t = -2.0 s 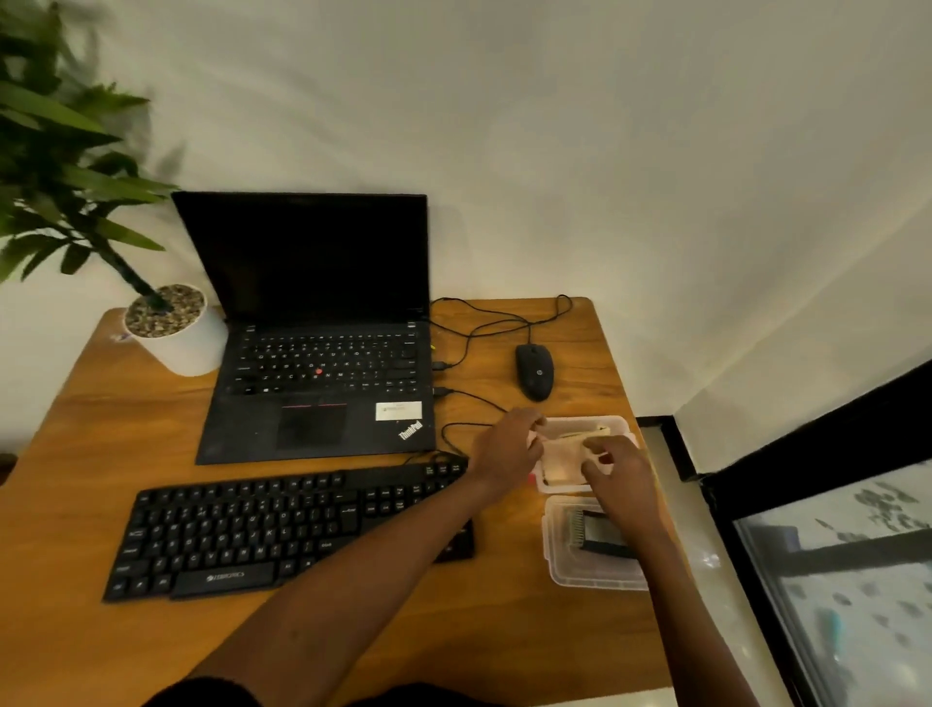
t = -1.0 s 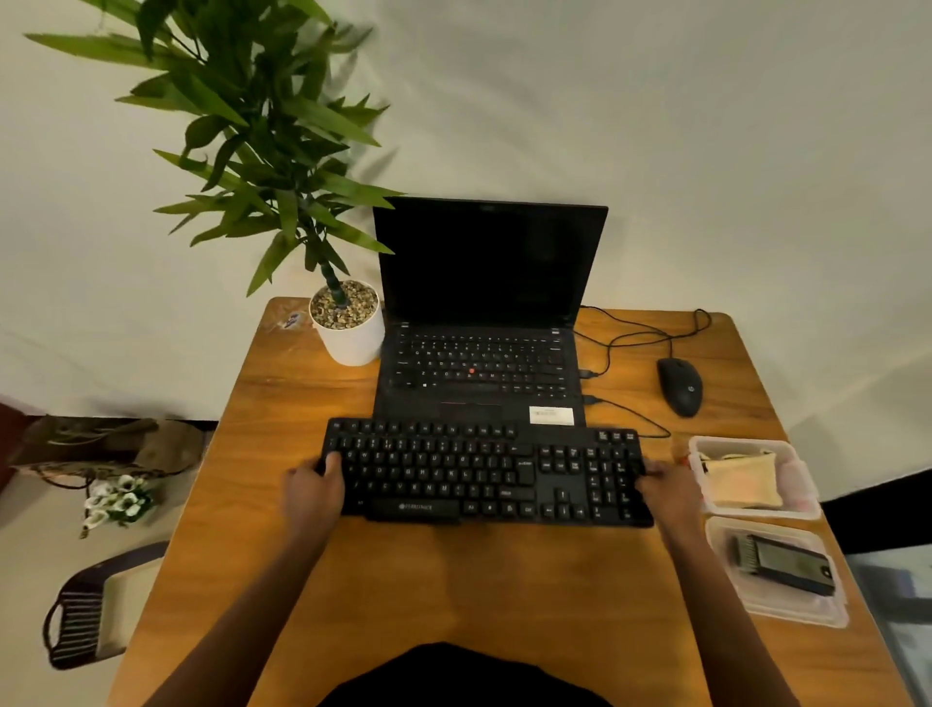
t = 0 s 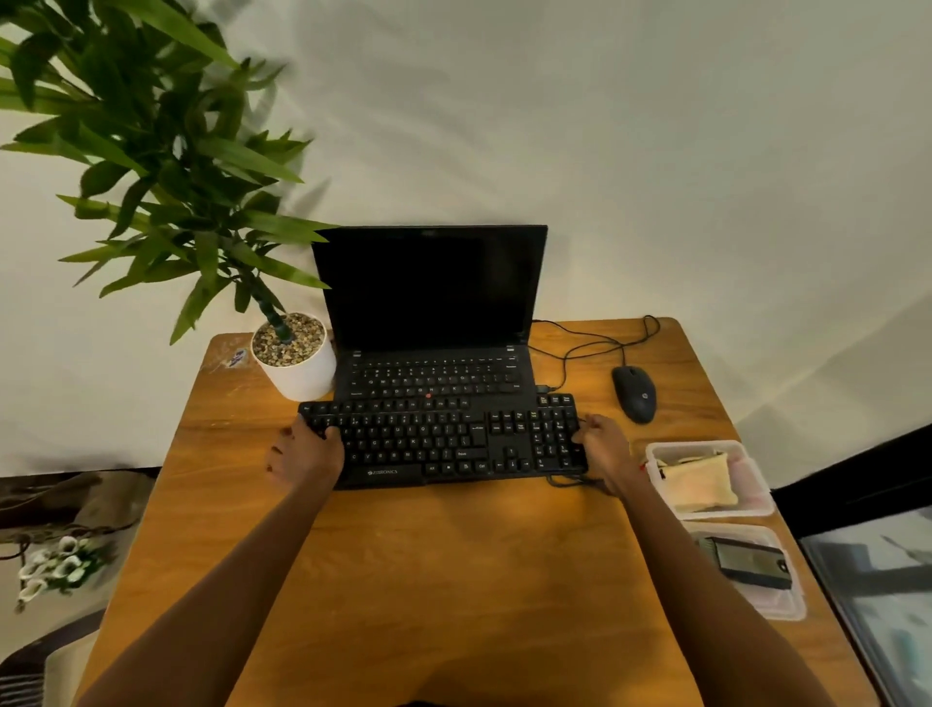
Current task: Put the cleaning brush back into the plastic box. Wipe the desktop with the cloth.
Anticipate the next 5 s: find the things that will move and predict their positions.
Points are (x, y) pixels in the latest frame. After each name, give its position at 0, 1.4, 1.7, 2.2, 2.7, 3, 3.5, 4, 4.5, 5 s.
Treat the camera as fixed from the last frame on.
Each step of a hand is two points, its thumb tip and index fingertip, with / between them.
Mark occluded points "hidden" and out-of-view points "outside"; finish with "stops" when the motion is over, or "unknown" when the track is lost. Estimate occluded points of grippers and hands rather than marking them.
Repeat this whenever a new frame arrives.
beige cleaning cloth: (698, 483) (699, 452) (625, 472) (615, 499) (678, 598) (672, 650) (641, 620) (565, 538) (549, 560) (566, 650)
left hand: (328, 430)/(304, 428) (614, 411)/(654, 446) (612, 470)/(609, 459) (610, 460)/(606, 444) (568, 537)/(575, 547) (508, 582)/(514, 586) (450, 590)/(462, 588) (395, 580)/(406, 585) (393, 580)/(403, 585) (376, 593)/(390, 593)
right hand: (579, 439)/(571, 426) (725, 383)/(732, 382) (657, 398)/(665, 398) (646, 457)/(596, 448) (673, 566)/(670, 550) (640, 657)/(660, 634) (591, 591)/(626, 565) (524, 517)/(555, 490) (514, 567)/(523, 520) (536, 589)/(537, 598)

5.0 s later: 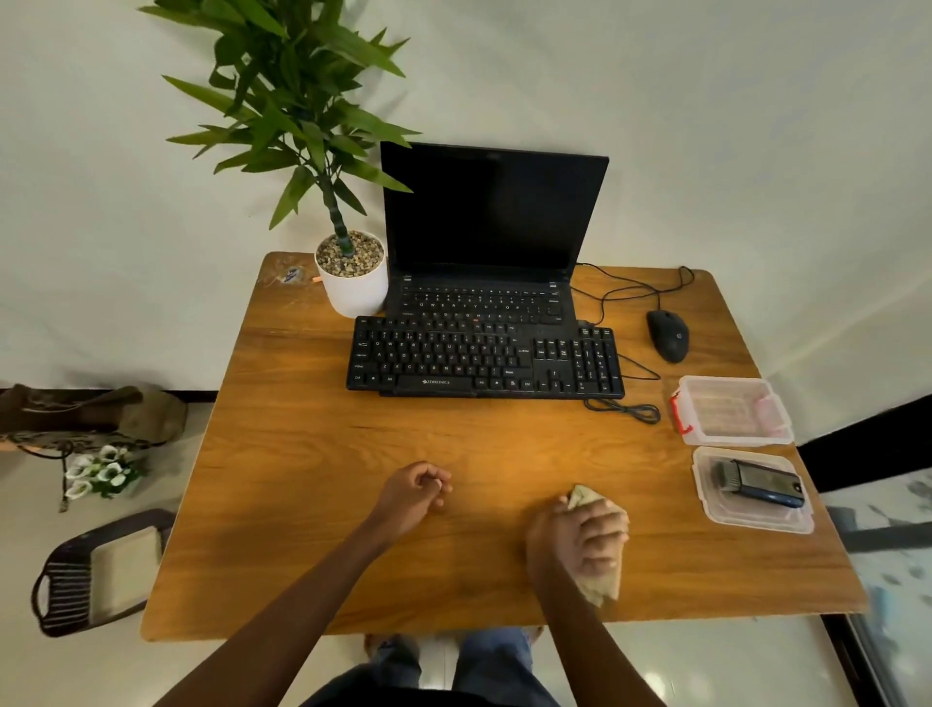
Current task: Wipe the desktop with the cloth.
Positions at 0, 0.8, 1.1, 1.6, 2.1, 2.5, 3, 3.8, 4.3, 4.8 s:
beige cleaning cloth: (597, 544) (558, 484) (557, 561) (502, 439) (556, 450) (454, 438) (553, 533) (675, 559) (572, 456) (408, 447)
left hand: (435, 479)/(447, 480) (356, 479)/(366, 463) (339, 491)/(340, 461) (330, 478)/(326, 455) (356, 485)/(355, 469) (328, 487)/(327, 462) (373, 489)/(373, 456) (401, 520)/(408, 493) (360, 480)/(366, 459) (314, 468)/(323, 436)
right hand: (573, 491)/(568, 505) (517, 481)/(543, 445) (516, 524)/(552, 520) (457, 413)/(502, 406) (510, 439)/(533, 413) (410, 424)/(440, 398) (506, 497)/(542, 487) (636, 526)/(670, 517) (523, 423)/(568, 420) (349, 451)/(381, 416)

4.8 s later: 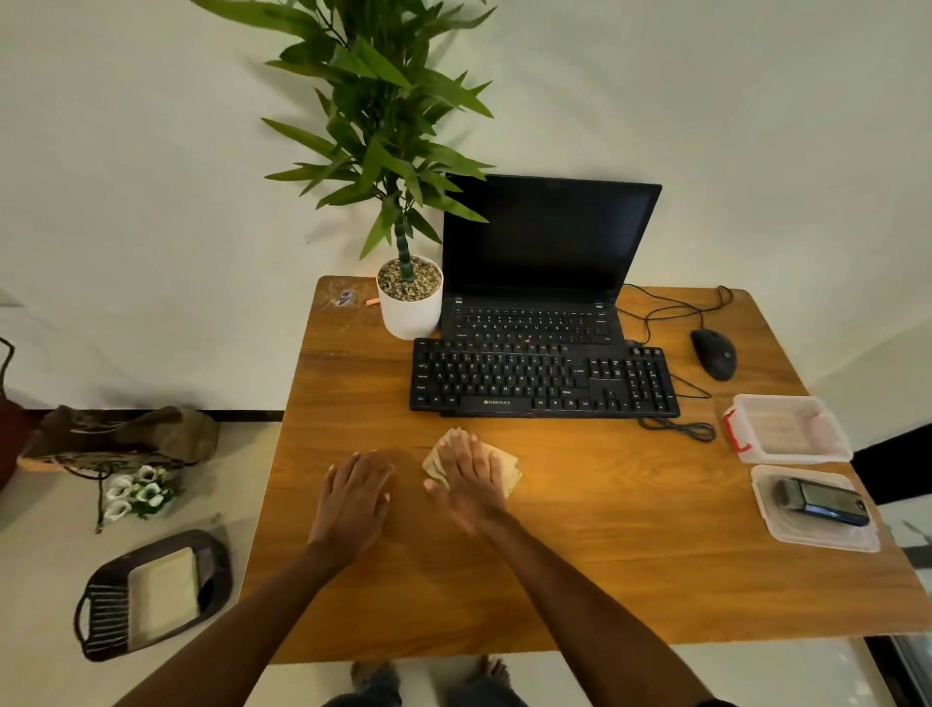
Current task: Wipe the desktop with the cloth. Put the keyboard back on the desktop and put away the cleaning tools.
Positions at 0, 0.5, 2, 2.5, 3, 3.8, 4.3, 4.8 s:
beige cleaning cloth: (473, 466) (530, 537) (452, 496) (461, 588) (294, 612) (304, 515) stops
left hand: (386, 489)/(391, 457) (372, 498)/(380, 467) (258, 508)/(271, 482) (283, 547)/(297, 528) (188, 561)/(204, 525) (270, 478)/(278, 467) (415, 385)/(418, 380) (430, 373)/(424, 381)
right hand: (426, 472)/(445, 436) (480, 492)/(502, 498) (399, 511)/(419, 473) (409, 548)/(451, 546) (239, 677)/(241, 610) (363, 485)/(371, 478) (666, 399)/(657, 398) (669, 376)/(659, 377)

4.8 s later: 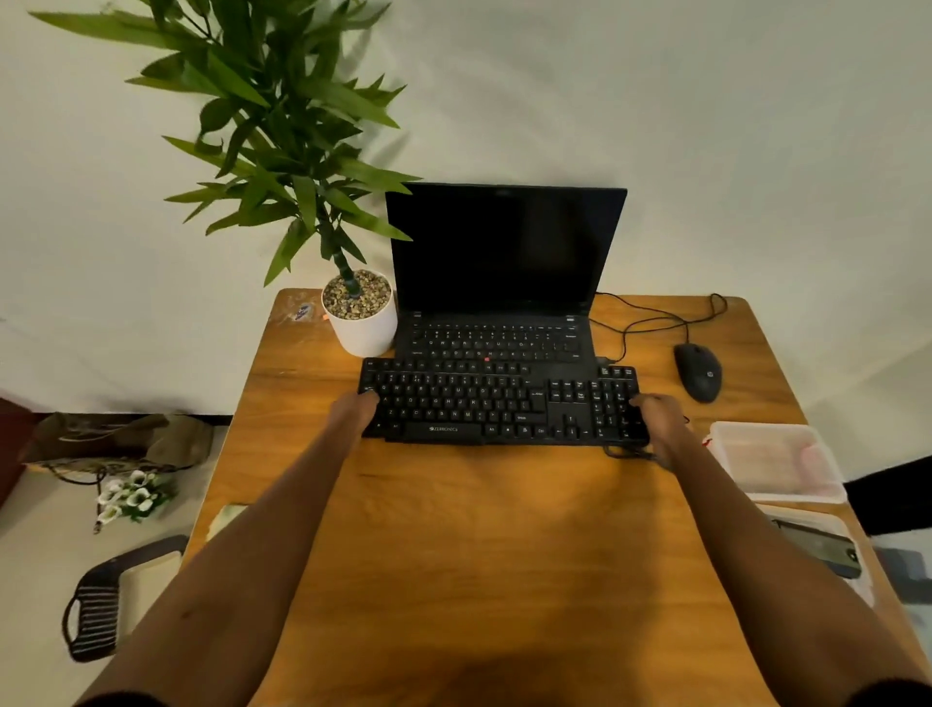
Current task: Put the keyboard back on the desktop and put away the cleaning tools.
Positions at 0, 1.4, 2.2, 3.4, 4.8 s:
black external keyboard: (504, 404) (496, 545) (492, 526) stops
beige cleaning cloth: (226, 522) (226, 522) (246, 543) (777, 463) (758, 478)
dark cleaning brush: (818, 547) (818, 547) (818, 547) (788, 546) (770, 459)
clear plastic box lid: (818, 554) (818, 554) (818, 554) (818, 554) (794, 557)
left hand: (373, 397)/(370, 403) (336, 535)/(338, 565) (238, 536)/(231, 536) (774, 439)/(796, 425) (732, 526)/(713, 514)
right hand: (633, 403)/(624, 402) (671, 560)/(655, 535) (409, 524)/(398, 517) (814, 560)/(806, 512) (867, 550)/(858, 557)

